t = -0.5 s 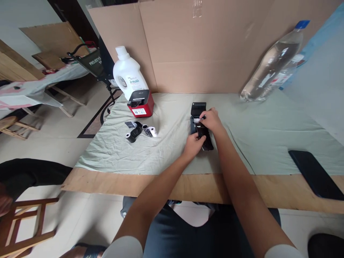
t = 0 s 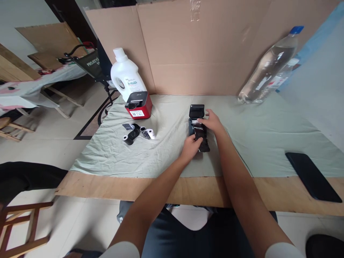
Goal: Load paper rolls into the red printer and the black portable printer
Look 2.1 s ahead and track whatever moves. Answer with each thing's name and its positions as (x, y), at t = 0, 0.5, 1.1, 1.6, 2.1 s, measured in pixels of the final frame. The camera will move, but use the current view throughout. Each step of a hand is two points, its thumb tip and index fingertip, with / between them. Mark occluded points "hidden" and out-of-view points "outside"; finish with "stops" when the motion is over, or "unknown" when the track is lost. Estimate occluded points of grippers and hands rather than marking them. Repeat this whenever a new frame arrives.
paper roll with black strip: (198, 129) (198, 131) (198, 134) (200, 139) (200, 139)
right hand: (197, 119)/(202, 110) (199, 122)/(198, 115) (197, 125)/(197, 117) (198, 122)/(199, 118) (201, 117)/(196, 119)

